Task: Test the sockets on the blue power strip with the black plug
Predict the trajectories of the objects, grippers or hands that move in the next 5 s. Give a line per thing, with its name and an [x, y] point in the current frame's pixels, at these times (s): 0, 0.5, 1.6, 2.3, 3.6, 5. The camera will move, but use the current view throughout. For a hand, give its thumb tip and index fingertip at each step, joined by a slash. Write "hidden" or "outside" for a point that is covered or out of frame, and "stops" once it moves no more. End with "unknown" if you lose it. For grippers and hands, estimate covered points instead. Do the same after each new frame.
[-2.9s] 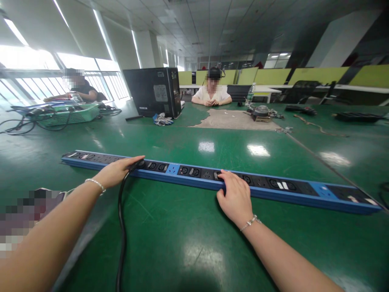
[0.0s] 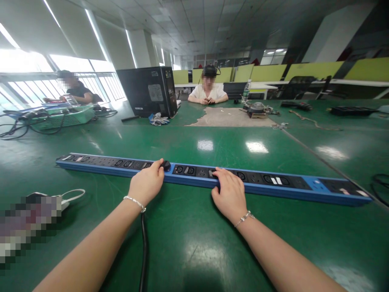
black plug with cord: [165, 165] [168, 166] [168, 167] [164, 167] [166, 170] [210, 169]
right hand: [218, 187]/[212, 175] [219, 187]/[213, 175] [193, 186]/[183, 169] [164, 170]/[159, 163] [165, 170]/[162, 164] [202, 167]/[204, 161]

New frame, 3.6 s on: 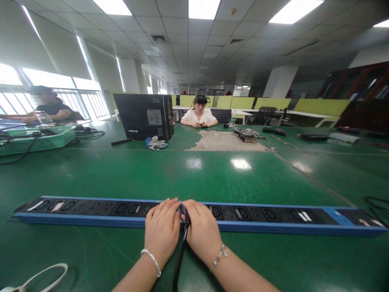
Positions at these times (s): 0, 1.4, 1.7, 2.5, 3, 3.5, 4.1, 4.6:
black plug with cord: [184, 213] [235, 207] [235, 207] [230, 210] [229, 211] [229, 209] [231, 210] [258, 195]
right hand: [187, 214]/[182, 206] [231, 208]/[229, 198] [235, 209]/[232, 199] [228, 214]/[226, 201] [227, 214]/[226, 203] [229, 211]/[225, 204] [228, 211]/[228, 202] [262, 200]/[255, 191]

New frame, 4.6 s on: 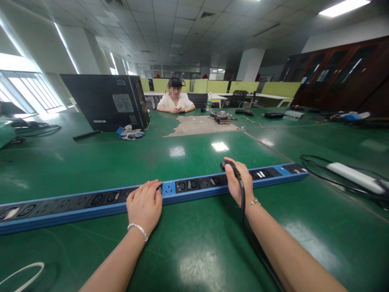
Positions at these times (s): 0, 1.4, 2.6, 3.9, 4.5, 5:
black plug with cord: [228, 165] [249, 174] [282, 166] [278, 170] [276, 169] hidden
left hand: [157, 190]/[162, 184] [158, 190]/[162, 183] [176, 195]/[171, 182] stops
right hand: [229, 167]/[225, 162] [248, 175]/[245, 170] [281, 166]/[278, 164] [275, 171]/[274, 168] [275, 171]/[275, 169] unknown

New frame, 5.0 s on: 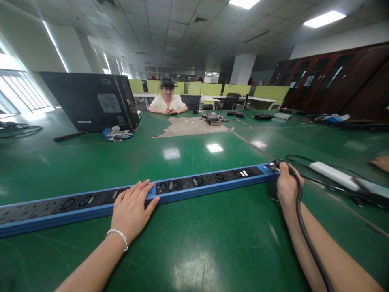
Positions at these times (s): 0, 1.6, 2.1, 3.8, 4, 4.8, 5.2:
black plug with cord: hidden [266, 165] [261, 167] [258, 167] [261, 165] stops

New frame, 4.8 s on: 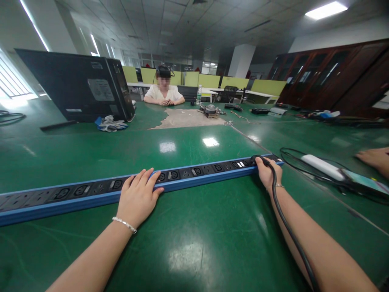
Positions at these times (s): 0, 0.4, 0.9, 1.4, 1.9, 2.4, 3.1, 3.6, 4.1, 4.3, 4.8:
black plug with cord: [257, 159] [257, 159] [258, 158] [232, 161] [231, 162] [230, 164] [230, 164] [219, 166] [190, 167] [190, 166] [184, 168]
right hand: [258, 159]/[257, 158] [256, 162]/[256, 159] [262, 158]/[262, 157] [234, 161]/[232, 156] [232, 163]/[228, 158] [230, 166]/[227, 159] [228, 165]/[227, 161] [217, 166]/[217, 157] [190, 168]/[188, 162] [189, 167]/[188, 162] [183, 168]/[184, 163]

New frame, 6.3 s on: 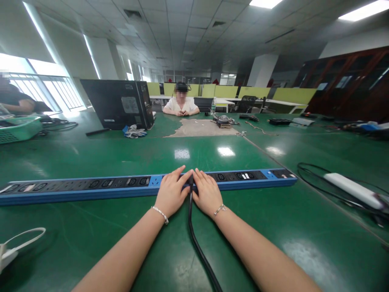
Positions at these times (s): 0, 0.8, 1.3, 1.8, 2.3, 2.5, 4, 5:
black plug with cord: [191, 178] [190, 181] [186, 174] [151, 174] [152, 179] [152, 179] [128, 165] [115, 183]
left hand: [186, 186]/[191, 173] [187, 181]/[195, 174] [184, 175]/[190, 166] [152, 177]/[154, 169] [156, 181]/[158, 174] [155, 182]/[158, 174] [129, 170]/[126, 162] [119, 185]/[121, 176]

